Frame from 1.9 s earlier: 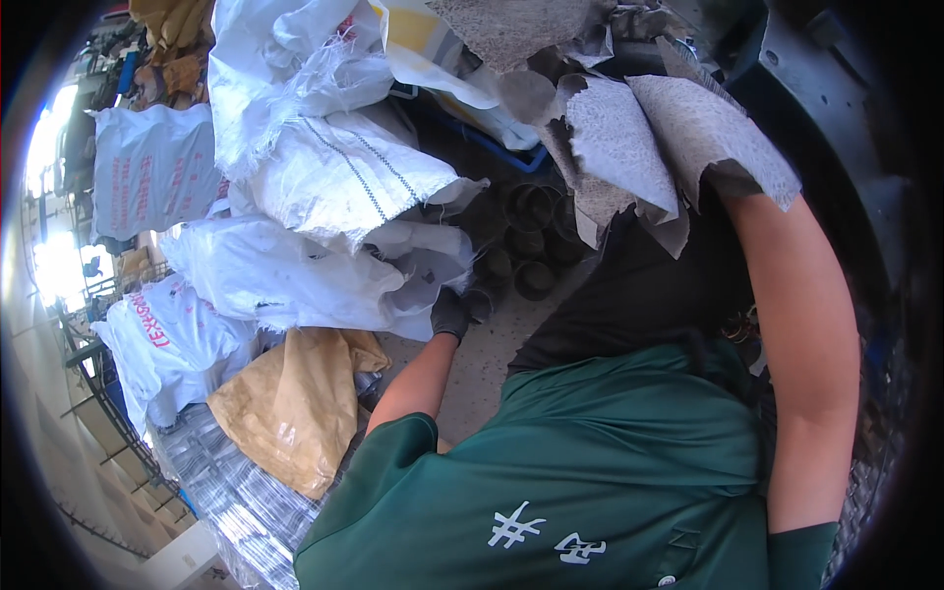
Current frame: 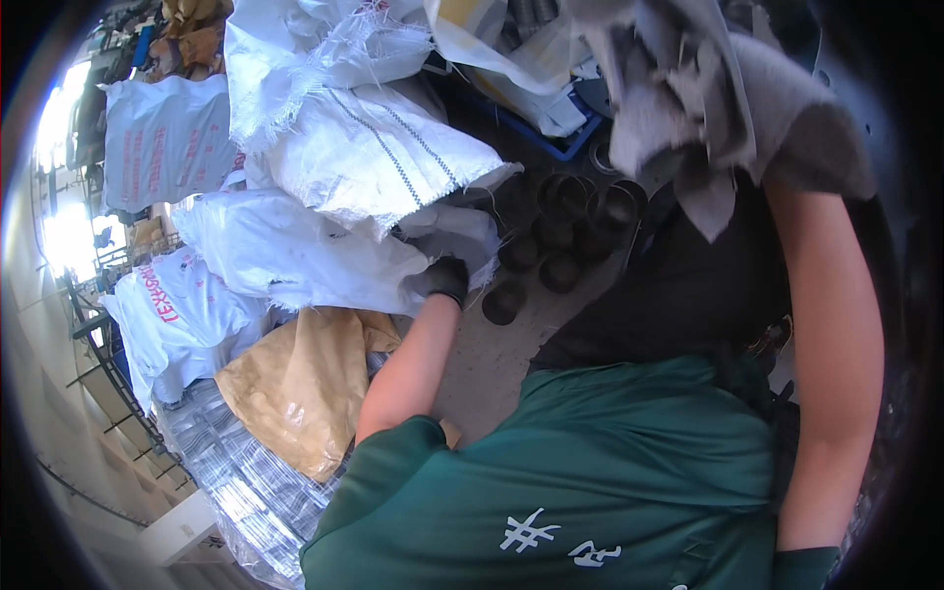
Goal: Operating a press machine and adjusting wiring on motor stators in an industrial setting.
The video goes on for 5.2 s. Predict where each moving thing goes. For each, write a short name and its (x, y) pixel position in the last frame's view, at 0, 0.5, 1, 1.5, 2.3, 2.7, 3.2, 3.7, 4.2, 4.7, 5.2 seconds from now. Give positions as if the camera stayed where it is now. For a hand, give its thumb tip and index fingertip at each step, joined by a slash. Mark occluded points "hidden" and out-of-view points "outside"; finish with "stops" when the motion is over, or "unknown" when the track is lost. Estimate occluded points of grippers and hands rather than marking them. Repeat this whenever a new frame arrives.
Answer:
bundle of gray wrapping paper: (708, 111) (693, 90) (681, 94) (684, 101) (687, 93) hidden hidden hidden hidden (658, 94) (627, 102)
crumpled gray paper sheets: (454, 240) (454, 240) (454, 240) (508, 281) (510, 255) (525, 253) (515, 271) (478, 238) (492, 238) (506, 263) (508, 275)
pale blue-white woven sack: (325, 254) (306, 276) (304, 281) (288, 273) stops
left hand: (461, 268)/(456, 268) (375, 251)/(371, 249) (381, 289)/(378, 281) (484, 278)/(483, 254) (494, 244)/(488, 225) (549, 262)/(510, 215) (507, 249)/(491, 218) (461, 235)/(456, 221) (474, 222)/(467, 213) (492, 257)/(490, 245) (505, 255)/(497, 240)
right hand: (653, 103)/(628, 72) (628, 102)/(599, 69) (613, 114)/(580, 78) (622, 106)/(584, 64) (653, 124)/(608, 73) unknown

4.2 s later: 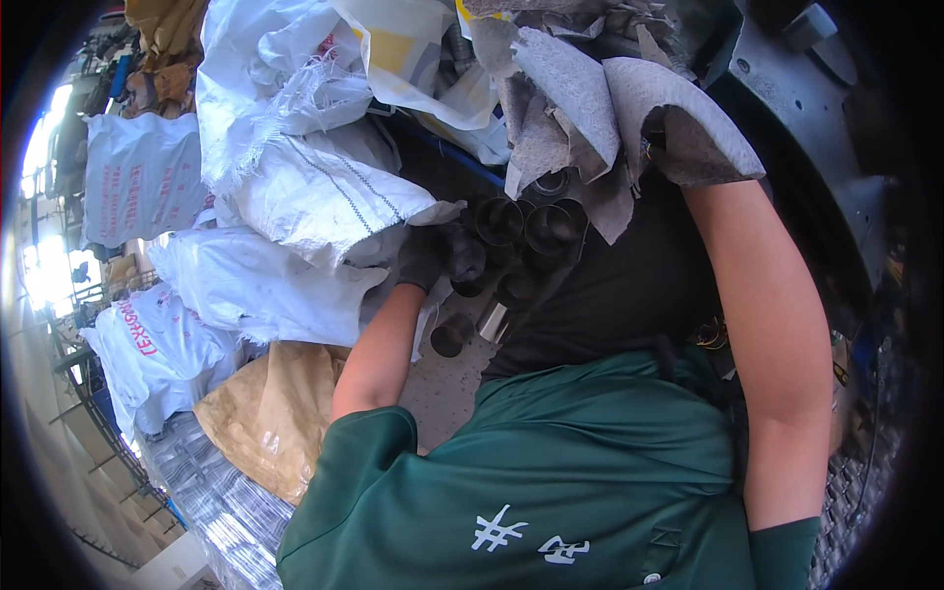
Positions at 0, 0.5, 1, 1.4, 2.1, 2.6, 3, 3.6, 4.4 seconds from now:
bundle of gray wrapping paper: hidden (596, 113) (573, 123) (590, 119) (625, 148) (656, 120) (559, 132) (473, 240) (420, 249)
crumpled gray paper sheets: (463, 257) (475, 281) (478, 292) (468, 276) (458, 263) (473, 144) (489, 148) (450, 311) (404, 261)
gray paper scrap: hidden hidden hidden hidden hidden hidden hidden (593, 336) (475, 243)
left hand: (443, 241)/(438, 233) (458, 273)/(457, 262) (469, 270)/(463, 257) (457, 257)/(447, 249) (422, 248)/(432, 228) (471, 126)/(462, 86) (519, 122)/(472, 69) (466, 231)/(462, 174) (374, 249)/(380, 230)

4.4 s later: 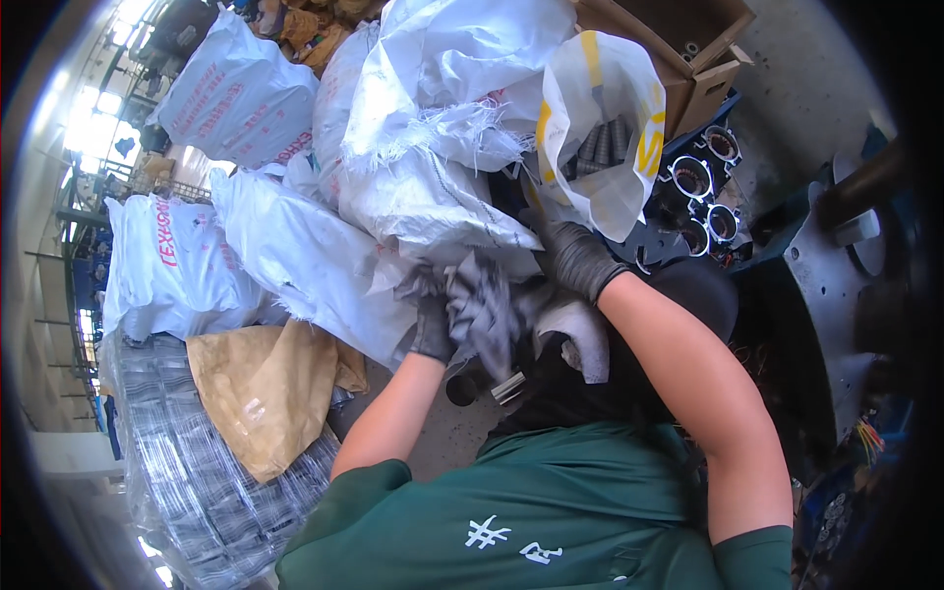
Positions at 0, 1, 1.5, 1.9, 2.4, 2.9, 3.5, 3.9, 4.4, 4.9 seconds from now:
gray paper scrap: (575, 332) (575, 332) (566, 322) (457, 329) hidden hidden hidden hidden hidden hidden
white woven sack with dark stitching: (428, 206) (451, 193) (455, 206) (460, 210) (469, 210) (485, 236) stops
shiny steel motor housing: (509, 388) (509, 388) (509, 388) (509, 388) (509, 388) (509, 388) (517, 363) (524, 342) (837, 209) hidden
right hand: (520, 260)/(520, 224) (526, 240)/(514, 227) (546, 237)/(536, 223) (546, 242)/(536, 225) (546, 255)/(533, 239) (631, 284)/(626, 259) (807, 547)/(826, 532) unknown

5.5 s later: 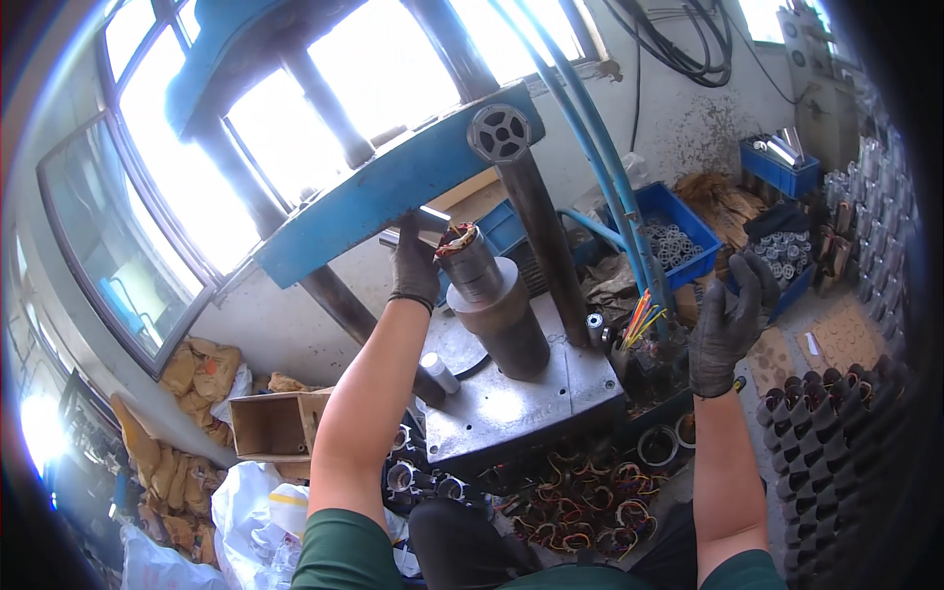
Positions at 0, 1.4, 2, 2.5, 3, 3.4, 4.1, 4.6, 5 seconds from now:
shiny steel motor housing: (416, 230) (437, 220) (443, 225) (445, 222) (444, 223) (445, 222) (451, 226) (446, 231) (445, 235)
blue press lever with metal knob: hidden (721, 355) (702, 390) (715, 412) (724, 410) (716, 408) (695, 397) (705, 374) (708, 418)
left hand: (404, 216)/(418, 216) (462, 216)/(429, 205) (489, 246)/(454, 235) (490, 249)/(454, 235) (490, 247)/(457, 239) (491, 248)/(458, 240) (495, 247)/(448, 222) stops
right hand: (718, 279)/(734, 255) (763, 326)/(769, 307) (712, 473)/(718, 425) (728, 497)/(736, 483) (752, 495)/(757, 487) (736, 498)/(739, 484) (733, 418)/(730, 400) (724, 345)/(719, 312) (722, 496)/(733, 492)

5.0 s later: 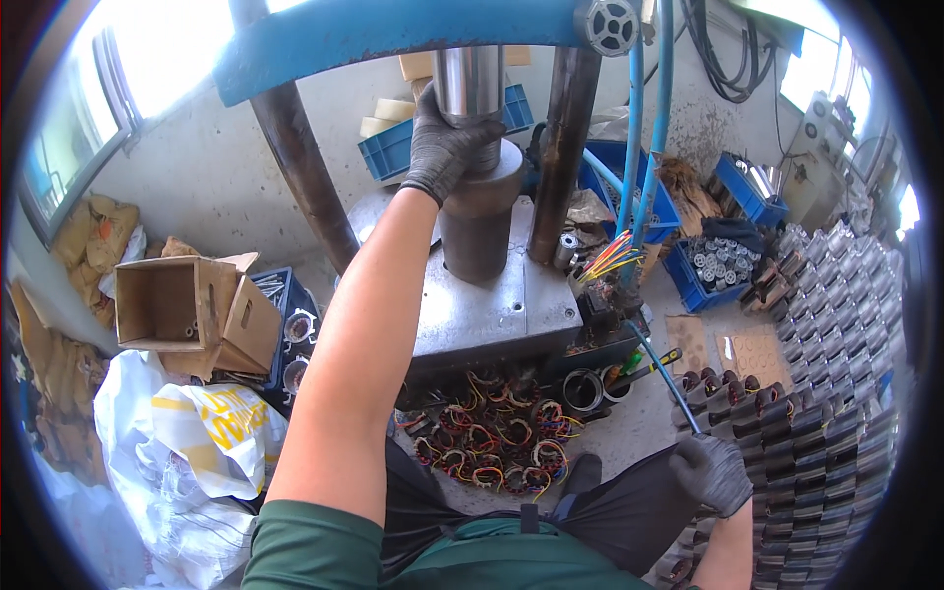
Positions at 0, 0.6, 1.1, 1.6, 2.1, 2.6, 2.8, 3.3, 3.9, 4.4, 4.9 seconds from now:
shiny steel motor housing: (469, 83) (467, 99) (466, 107) (472, 111) (470, 110) (468, 110) (471, 113) (472, 107) (411, 295) (408, 289) (397, 293)
gray metal fixture cup: (478, 156) (478, 156) (478, 156) (478, 156) (478, 156) (478, 156) (478, 156) (477, 162) (448, 339) (444, 329) (439, 338)
blue press lever with metal knob: (664, 378) (668, 375) (671, 368) (672, 365) (672, 361) (670, 358) (694, 331) (684, 282) (698, 360) stops
left hand: (506, 128)/(455, 84) (492, 110)/(454, 96) (492, 114)/(453, 99) (494, 115)/(458, 104) (495, 118)/(459, 106) (493, 120)/(457, 104) (501, 119)/(457, 99) (501, 130)/(454, 98) (418, 308)/(430, 273) (415, 308)/(423, 270) (392, 307)/(410, 274)
right hand: (677, 459)/(684, 457) (681, 452)/(694, 451) (690, 446)/(695, 437) (698, 443)/(694, 427) (704, 431)/(698, 415) (708, 421)/(701, 403) (751, 303)/(747, 293) (725, 192)/(720, 175) (708, 380)/(715, 333) (439, 361)/(464, 272) (431, 370)/(446, 284)

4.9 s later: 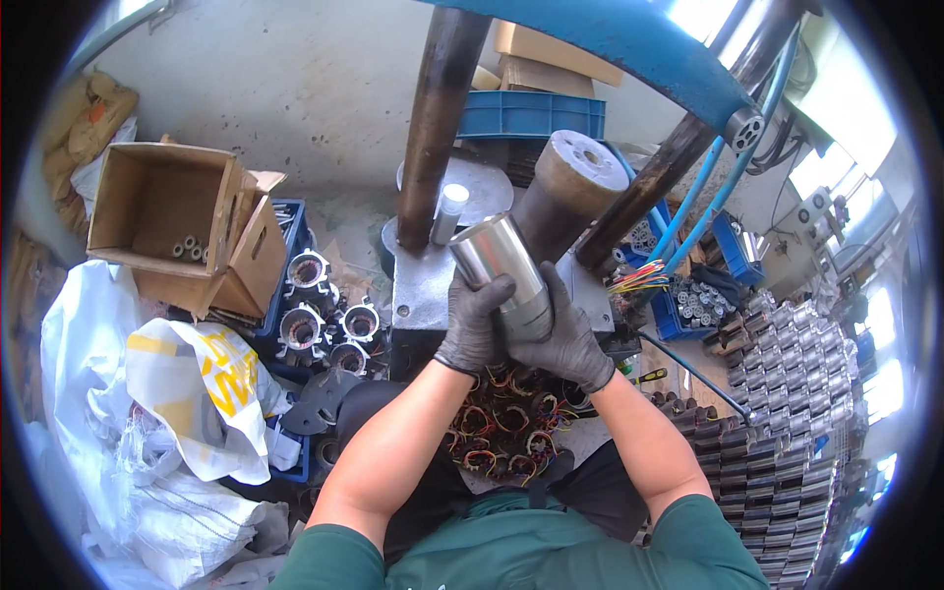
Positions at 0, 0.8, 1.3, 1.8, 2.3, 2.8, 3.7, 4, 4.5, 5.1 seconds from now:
shiny steel motor housing: (499, 265) (496, 252) (580, 371) (644, 415) (608, 525) (574, 555) hidden hidden hidden hidden
stator with colored wires: hidden (491, 233) (606, 361) (647, 412) (612, 525) (579, 555) hidden hidden hidden hidden
gray metal fixture cup: (528, 320) (614, 144) stops
left hand: (508, 281)/(504, 249) (517, 282)/(494, 230) (557, 390)/(580, 316) (521, 365)/(530, 318) (525, 329)/(538, 288) (481, 417)/(493, 413) (500, 401)/(505, 387) (516, 319)/(512, 307) (511, 287)/(491, 268) (527, 287)/(523, 273)
right hand: (507, 350)/(539, 269) (590, 158)/(637, 139) (604, 375)/(586, 358) (650, 435)/(648, 431) (602, 528)/(601, 527) (577, 552)/(573, 548) (607, 531)/(602, 525) (651, 453)/(648, 450) (544, 404)/(539, 395) (551, 389)/(550, 366)

